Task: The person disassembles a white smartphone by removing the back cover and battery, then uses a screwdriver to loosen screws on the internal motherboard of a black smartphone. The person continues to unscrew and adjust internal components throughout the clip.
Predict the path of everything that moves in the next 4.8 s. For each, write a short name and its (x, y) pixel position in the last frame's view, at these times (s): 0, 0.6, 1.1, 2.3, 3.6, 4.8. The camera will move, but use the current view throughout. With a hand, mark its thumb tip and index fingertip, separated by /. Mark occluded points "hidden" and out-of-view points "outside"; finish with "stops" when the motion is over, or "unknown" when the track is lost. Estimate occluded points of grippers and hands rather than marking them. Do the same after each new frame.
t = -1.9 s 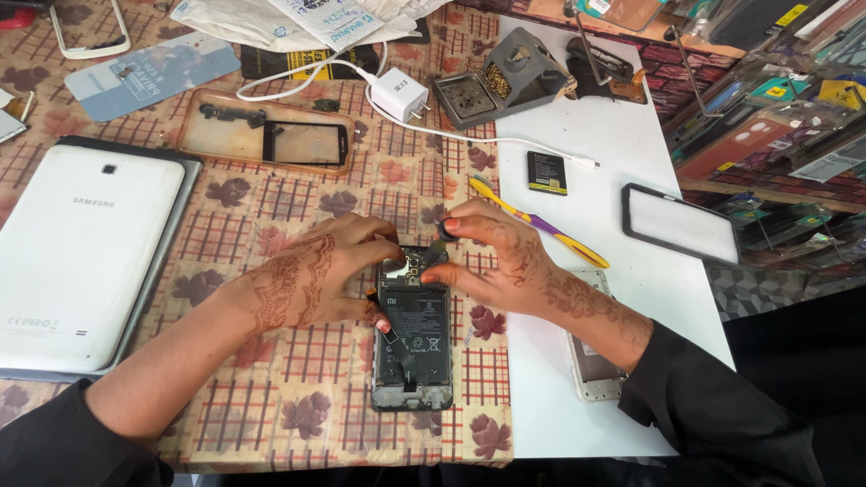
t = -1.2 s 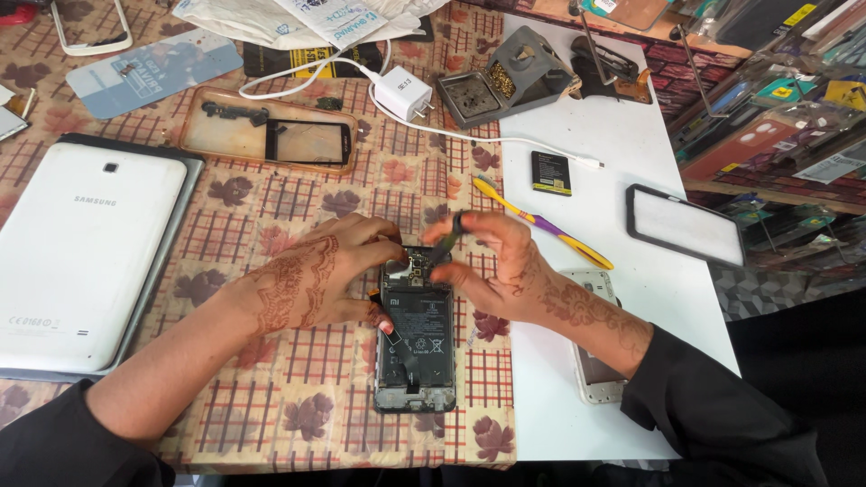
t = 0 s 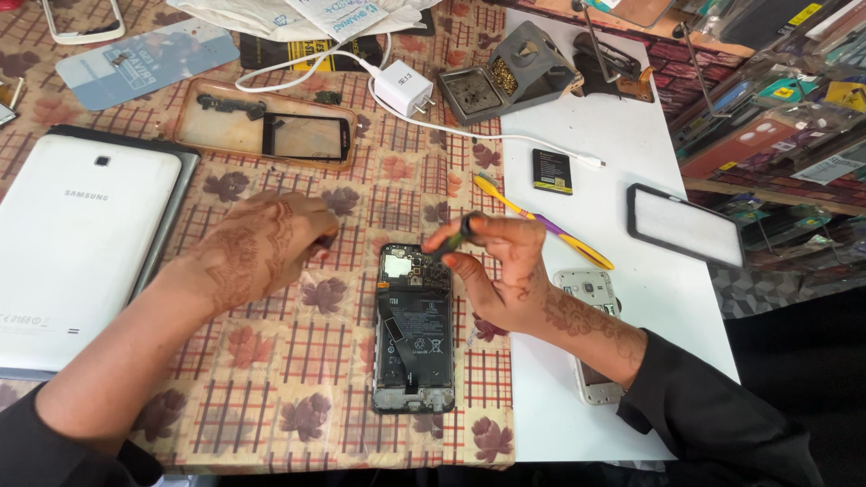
green and black screwdriver: (452, 242) (455, 241) (458, 266) (470, 238) (465, 234) (465, 232)
left hand: (307, 251)/(328, 236) (393, 298)/(407, 286) (370, 288)/(388, 273) (376, 290)/(391, 271) stops
right hand: (450, 255)/(472, 221) (440, 263)/(483, 215) (443, 287)/(494, 238) (455, 257)/(507, 215) (449, 258)/(496, 215) (449, 256)/(497, 211)

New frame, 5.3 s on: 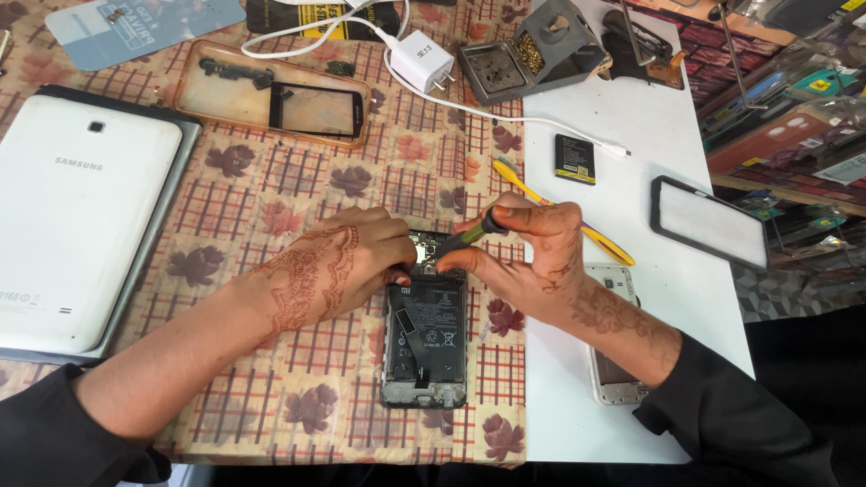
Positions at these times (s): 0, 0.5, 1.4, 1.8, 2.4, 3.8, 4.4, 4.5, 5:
green and black screwdriver: (465, 238) (462, 239) (445, 235) (440, 228) (446, 234) (535, 175) (556, 176) (576, 164) (506, 198)
left hand: (385, 281)/(406, 264) (389, 281)/(405, 263) (383, 280)/(410, 271) (381, 281)/(411, 270) (379, 281)/(408, 267) (415, 282)/(413, 271) (423, 275)/(438, 249) (424, 278)/(439, 244) (425, 294)/(428, 253)
right hand: (451, 263)/(498, 196) (456, 263)/(489, 204) (445, 250)/(474, 216) (438, 252)/(469, 211) (431, 265)/(476, 213) (514, 210)/(563, 128) (538, 213)/(579, 128) (546, 199)/(623, 121) (479, 232)/(556, 162)

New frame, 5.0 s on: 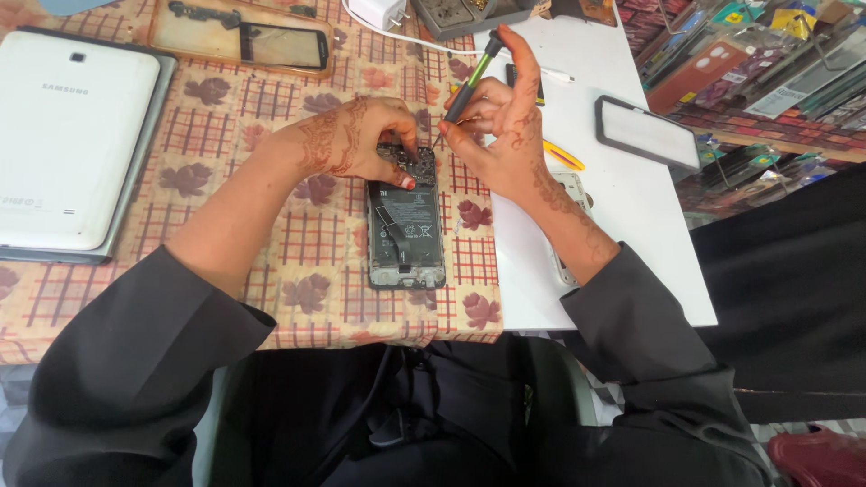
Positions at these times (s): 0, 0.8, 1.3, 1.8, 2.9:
green and black screwdriver: (471, 84) (460, 85) (466, 93) (472, 97) (472, 120)
opened black smartphone: (405, 218) (405, 216) (408, 217) (410, 219) (413, 241)
left hand: (406, 190)/(406, 155) (408, 193)/(407, 154) (408, 194)/(408, 156) (409, 196)/(408, 161) (395, 214)/(403, 165)
right hand: (450, 125)/(511, 39) (444, 130)/(492, 43) (450, 123)/(494, 48) (453, 123)/(500, 54) (459, 153)/(497, 80)

